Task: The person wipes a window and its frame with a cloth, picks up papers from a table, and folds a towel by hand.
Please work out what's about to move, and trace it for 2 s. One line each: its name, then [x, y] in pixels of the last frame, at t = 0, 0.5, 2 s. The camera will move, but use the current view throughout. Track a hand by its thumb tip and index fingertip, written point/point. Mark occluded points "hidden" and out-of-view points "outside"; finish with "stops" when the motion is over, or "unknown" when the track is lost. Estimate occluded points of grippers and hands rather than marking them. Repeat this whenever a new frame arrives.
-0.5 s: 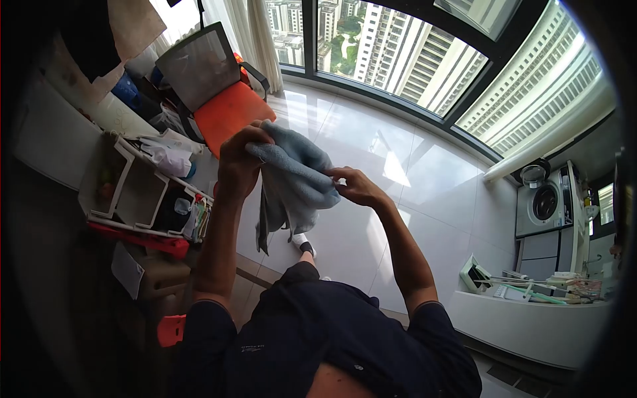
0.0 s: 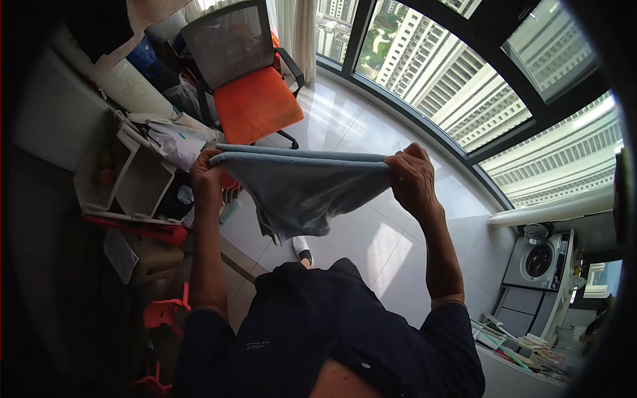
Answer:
light blue towel: [299, 184] [367, 132] [357, 36]
left hand: [228, 158]/[225, 152] [292, 122]/[289, 117] [357, 55]/[357, 46]
right hand: [389, 167]/[389, 165] [439, 141]/[441, 140] [363, 55]/[368, 35]

